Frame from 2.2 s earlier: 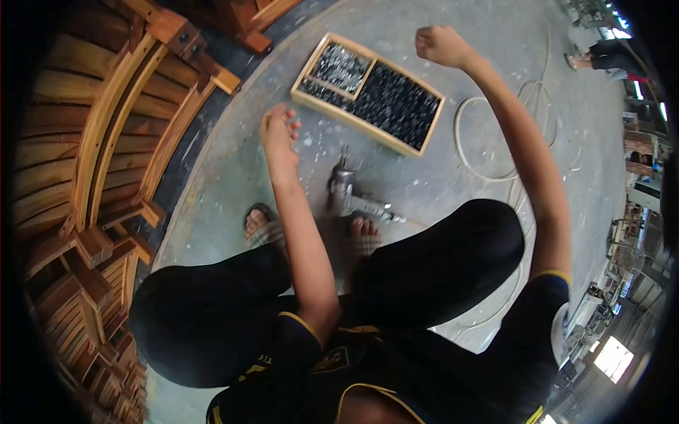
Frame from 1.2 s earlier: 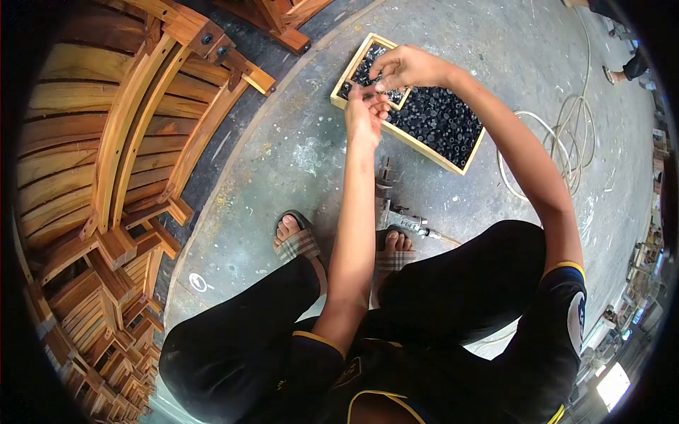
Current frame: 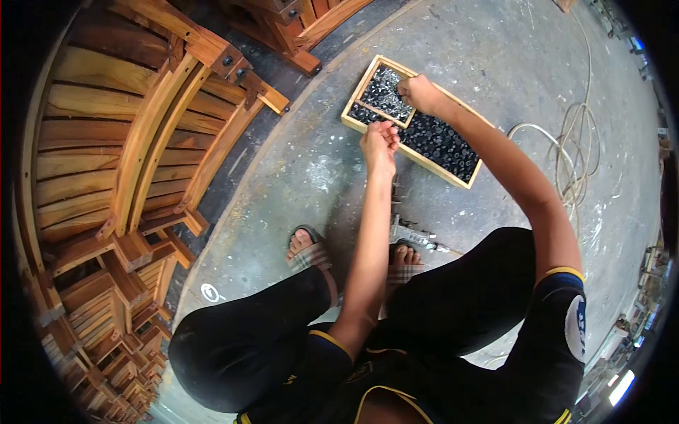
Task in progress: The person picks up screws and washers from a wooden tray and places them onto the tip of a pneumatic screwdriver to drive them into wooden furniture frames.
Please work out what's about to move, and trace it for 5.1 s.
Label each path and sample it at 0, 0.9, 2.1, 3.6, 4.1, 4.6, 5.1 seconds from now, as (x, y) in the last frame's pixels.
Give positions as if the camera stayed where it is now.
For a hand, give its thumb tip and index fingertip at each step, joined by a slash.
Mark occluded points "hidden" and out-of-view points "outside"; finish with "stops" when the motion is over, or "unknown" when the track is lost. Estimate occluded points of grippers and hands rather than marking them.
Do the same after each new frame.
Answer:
handful of screws with black washers: hidden hidden (386, 113) (388, 111) (391, 120) (385, 111) (386, 138)
left hand: (377, 121)/(389, 124) (382, 104)/(389, 107) (383, 98)/(394, 100) (378, 92)/(394, 95) (387, 103)/(397, 105) (378, 96)/(392, 98) (385, 121)/(393, 122)
right hand: (405, 99)/(404, 95) (408, 99)/(401, 91) (400, 98)/(397, 88) (412, 80)/(406, 77) (413, 82)/(410, 79) (394, 78)/(392, 76) (391, 69)/(387, 65)

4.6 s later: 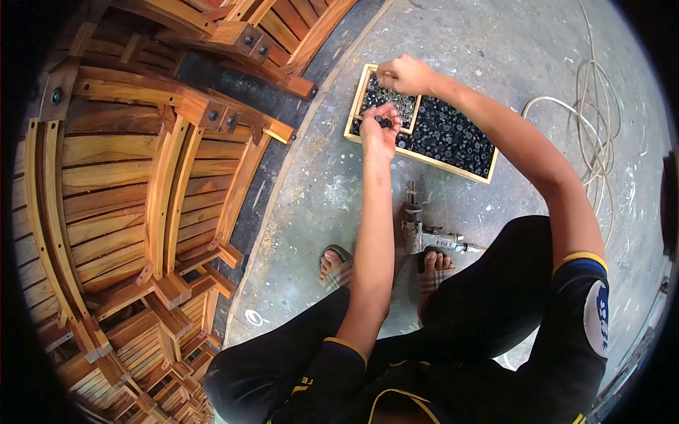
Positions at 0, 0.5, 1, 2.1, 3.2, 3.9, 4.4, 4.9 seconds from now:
handful of screws with black washers: (384, 122) (390, 149) (388, 151) (401, 149) (404, 155) (388, 148) stops
left hand: (373, 108)/(388, 106) (385, 133)/(394, 132) (376, 137)/(393, 134) (392, 134)/(404, 132) (399, 142)/(407, 137) (379, 134)/(391, 131) stops
right hand: (383, 86)/(382, 84) (380, 77)/(376, 73) (411, 97)/(412, 94) (410, 96)/(409, 93) (413, 86)/(414, 85) (403, 104)/(391, 91) (403, 104)/(400, 93) (398, 116)/(402, 107)

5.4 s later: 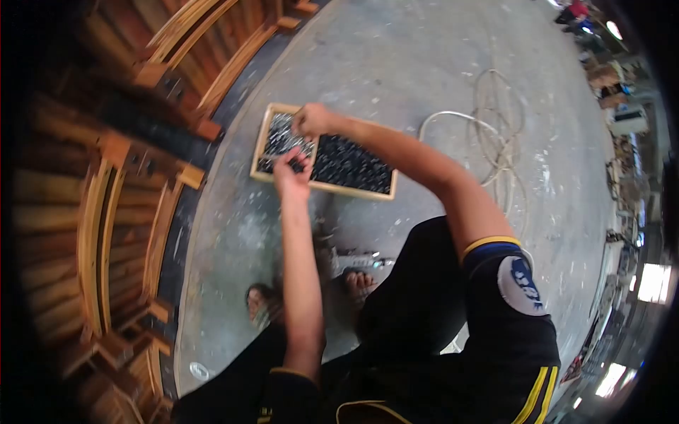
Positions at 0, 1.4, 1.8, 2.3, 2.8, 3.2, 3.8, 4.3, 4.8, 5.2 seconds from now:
silver pneumatic screwdriver: (333, 258) (333, 258) (333, 258) (333, 258) (333, 258) (333, 258) hidden hidden (267, 264) (214, 352)
handful of screws with black washers: (296, 165) (290, 163) (291, 163) (299, 147) (294, 153) (270, 206) (239, 261) (242, 268) (209, 287) hidden
left hand: (290, 152)/(296, 149) (284, 146)/(293, 146) (290, 149)/(296, 145) (293, 131)/(299, 124) (291, 137)/(298, 135) (262, 188)/(272, 184) (221, 249)/(223, 242) (228, 261)/(228, 254) (190, 277)/(195, 270) (148, 290)/(159, 295)
right hand: (299, 131)/(293, 133) (305, 141)/(297, 136) (305, 137)/(302, 137) (299, 140)/(288, 140) (311, 121)/(304, 122) (353, 233)/(347, 232) (342, 275)/(335, 270) (348, 279)/(339, 272) (289, 304)/(277, 290) (238, 370)/(203, 366)

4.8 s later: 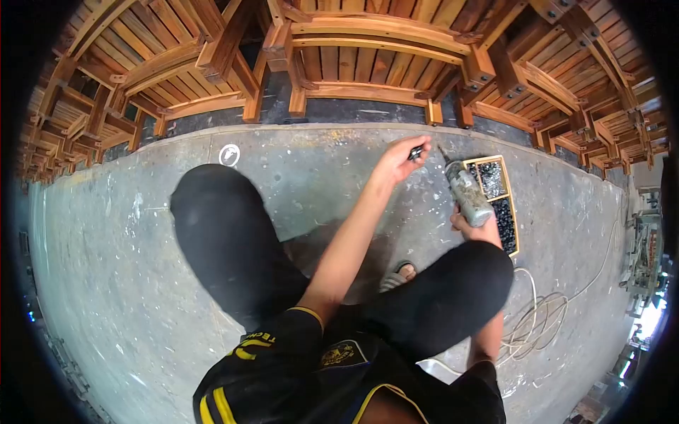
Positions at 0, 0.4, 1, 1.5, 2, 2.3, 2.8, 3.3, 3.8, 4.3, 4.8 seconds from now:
silver pneumatic screwdriver: (468, 195) (415, 172) (310, 189) (294, 184) stops
handful of screws with black washers: (415, 153) hidden hidden hidden hidden (281, 142) (282, 132) (282, 130) (285, 134) (282, 139) hidden
left hand: (422, 135)/(428, 139) (421, 100)/(411, 108) (305, 134)/(304, 143) (293, 129)/(288, 138) (293, 128)/(297, 136) (283, 130)/(291, 133) (285, 121)/(294, 123) (285, 118)/(292, 121) (295, 122)/(300, 131) (299, 129)/(297, 139) (300, 123)/(299, 132)
right hand: (453, 221)/(456, 208) (435, 192)/(434, 159) (316, 200)/(314, 173) (303, 185)/(299, 171) (311, 185)/(306, 170) (312, 184)/(309, 170) (311, 188)/(306, 171) (312, 189)/(307, 171) (310, 190)/(307, 173) (310, 192)/(306, 177) (311, 189)/(306, 171)

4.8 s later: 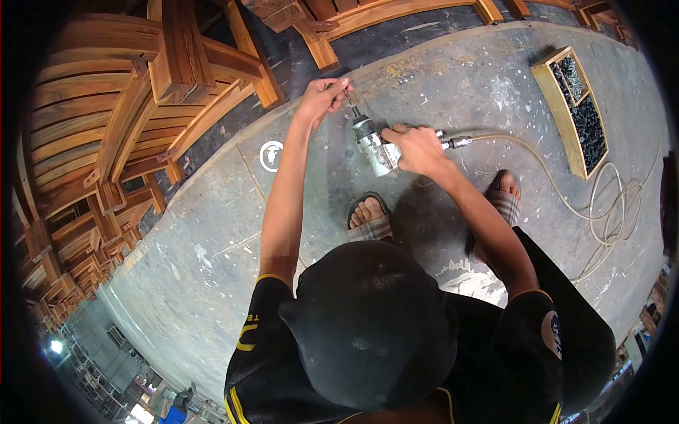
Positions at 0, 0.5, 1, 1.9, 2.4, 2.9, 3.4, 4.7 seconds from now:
silver pneumatic screwdriver: (375, 146) (374, 142) (359, 124) (354, 121) stops
screw with black washer: (348, 96) (350, 96) (340, 78) (334, 74) stops
left hand: (348, 79)/(351, 91) (351, 81)/(353, 92) (332, 76)/(339, 79) (333, 78)/(336, 74) (320, 97)/(326, 94) (373, 144)/(375, 145) stops
right hand: (406, 156)/(388, 137) (405, 150)/(390, 133) (387, 133)/(374, 117) (381, 129)/(369, 114) (383, 130)/(369, 112) stops

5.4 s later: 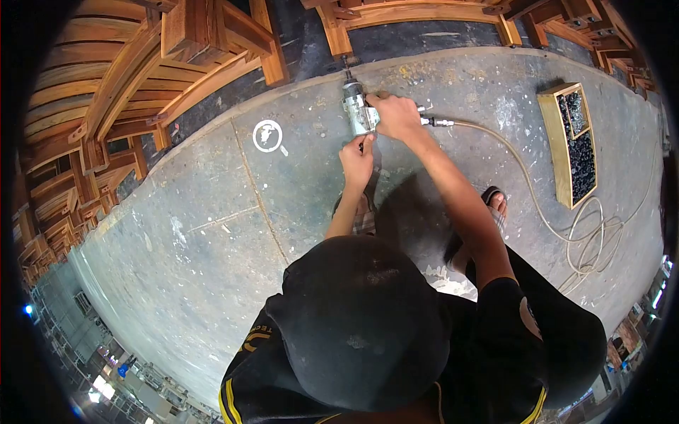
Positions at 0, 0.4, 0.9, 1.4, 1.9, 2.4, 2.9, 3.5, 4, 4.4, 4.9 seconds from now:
silver pneumatic screwdriver: (359, 108) (357, 108) (358, 109) (358, 108) (358, 108) (360, 113) (375, 134) (359, 148) (356, 136) (354, 136) (354, 143)
handful of screws with black washers: hidden hidden hidden hidden hidden (334, 178) (315, 112) (304, 110) (292, 108) (304, 116) (286, 68)
screw with black washer: hidden hidden hidden hidden hidden hidden hidden (324, 66) (332, 52) (331, 48) (326, 50)
left hand: (370, 136)/(371, 138) (363, 142)/(369, 142) (363, 138)/(366, 139) (364, 137)/(366, 137) (364, 135)/(366, 136) (334, 162)/(343, 153) (312, 83)/(322, 90) (330, 38)/(332, 63) (297, 69)/(316, 76) (300, 94)/(316, 92) (286, 40)/(306, 34)
right hand: (382, 123)/(373, 103) (383, 122)/(371, 102) (382, 122)/(370, 102) (383, 122)/(371, 101) (381, 121)/(371, 101) (385, 124)/(375, 107) (409, 147)/(397, 127) (403, 157)/(381, 134) (401, 150)/(384, 124) (400, 151)/(383, 126) (400, 156)/(378, 129)

